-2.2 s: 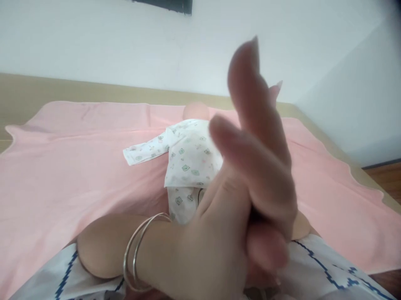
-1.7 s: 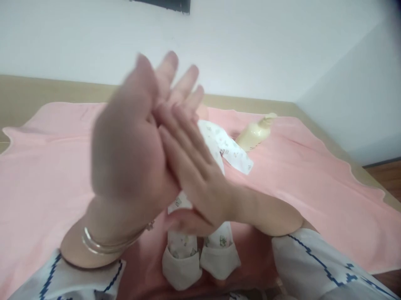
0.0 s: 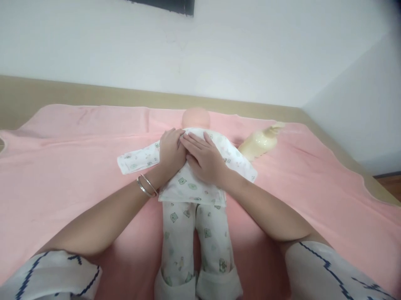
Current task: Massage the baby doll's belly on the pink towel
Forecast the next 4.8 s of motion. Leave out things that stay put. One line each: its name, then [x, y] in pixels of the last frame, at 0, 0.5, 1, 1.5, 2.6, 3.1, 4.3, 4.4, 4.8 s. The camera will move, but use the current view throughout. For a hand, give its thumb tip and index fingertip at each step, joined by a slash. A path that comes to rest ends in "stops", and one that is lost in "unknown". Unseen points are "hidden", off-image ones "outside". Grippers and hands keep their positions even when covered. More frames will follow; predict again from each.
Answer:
baby doll in white patterned pajamas: [193, 183] [193, 191] [192, 196] [196, 192] [195, 186] [191, 187] [205, 184] [206, 182] [200, 179]
left hand: [183, 139]/[188, 137] [184, 139]/[188, 135] [183, 137]/[189, 135] [183, 138]/[189, 137] [181, 137]/[188, 137] [189, 143]/[186, 137] [195, 150]/[193, 141] stops
right hand: [190, 154]/[179, 141] [187, 161]/[190, 142] [194, 144]/[193, 129] [188, 160]/[187, 141] [184, 163]/[181, 143] [199, 143]/[201, 137] [202, 138]/[205, 139] stops

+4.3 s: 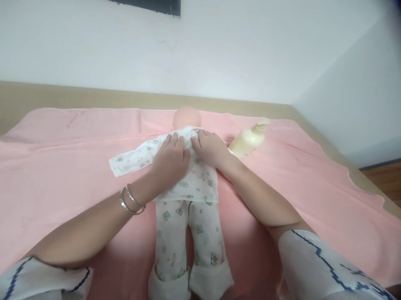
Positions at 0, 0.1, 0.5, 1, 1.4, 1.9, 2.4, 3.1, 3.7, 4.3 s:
left hand: [186, 149]/[184, 141] [186, 149]/[184, 139] [187, 150]/[183, 139] [187, 151]/[184, 139] [187, 150]/[182, 136] [184, 141]/[180, 131] [183, 141]/[182, 138] [183, 143]/[182, 135] [184, 145]/[187, 145] [182, 142]/[181, 132]
right hand: [193, 137]/[197, 138] [193, 137]/[197, 137] [194, 137]/[196, 137] [194, 137]/[196, 137] [194, 137]/[197, 136] [193, 141]/[198, 132] [190, 144]/[194, 132] [188, 149]/[194, 141] [192, 140]/[196, 136] [188, 147]/[190, 138]

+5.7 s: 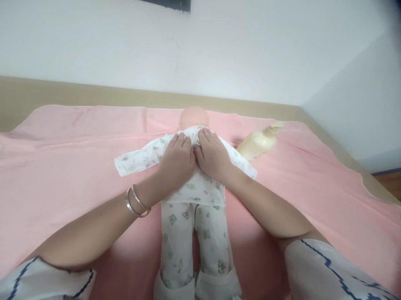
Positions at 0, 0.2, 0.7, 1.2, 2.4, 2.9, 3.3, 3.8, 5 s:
left hand: [191, 151]/[193, 143] [190, 148]/[193, 141] [189, 143]/[189, 138] [191, 156]/[195, 161] [191, 149]/[192, 143] [185, 138]/[186, 144] [193, 153]/[195, 146] [188, 140]/[189, 137] [188, 139]/[190, 133]
right hand: [198, 145]/[198, 132] [198, 145]/[198, 131] [196, 150]/[200, 144] [202, 143]/[201, 139] [199, 143]/[201, 140] [198, 154]/[201, 150] [199, 143]/[200, 140] [196, 153]/[201, 143] [197, 148]/[189, 128]

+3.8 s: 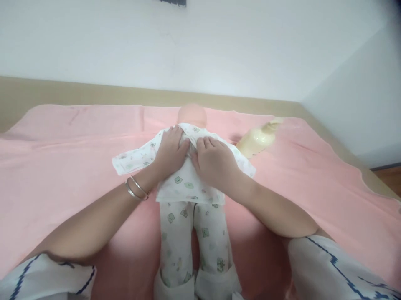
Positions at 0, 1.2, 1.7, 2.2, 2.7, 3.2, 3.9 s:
right hand: [194, 151]/[199, 140] [195, 146]/[186, 126] [195, 145]/[187, 124] [194, 148]/[187, 125] [191, 150]/[195, 130] [192, 144]/[194, 135] [263, 99]/[249, 85]

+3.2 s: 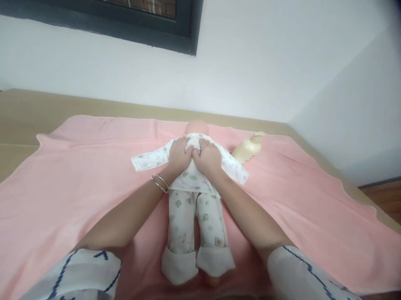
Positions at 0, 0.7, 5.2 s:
left hand: [191, 145]/[191, 139] [209, 140]/[210, 132] unknown
right hand: [197, 148]/[198, 142] [245, 116]/[237, 108] unknown

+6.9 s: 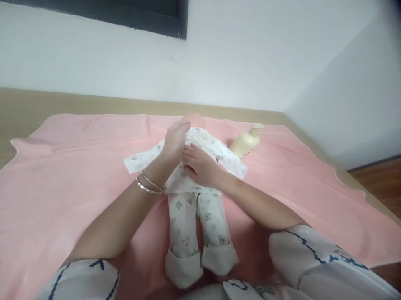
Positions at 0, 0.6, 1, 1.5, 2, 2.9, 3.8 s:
left hand: [187, 124]/[191, 124] [185, 139]/[187, 133] [180, 141]/[184, 135] [184, 141]/[184, 137] [189, 146]/[192, 142] [191, 144]/[192, 138] [185, 140]/[184, 137]
right hand: [186, 164]/[175, 160] [190, 160]/[194, 143] [193, 147]/[187, 135] [187, 163]/[186, 144] [195, 145]/[201, 136] [197, 143]/[198, 141] [191, 147]/[197, 131]

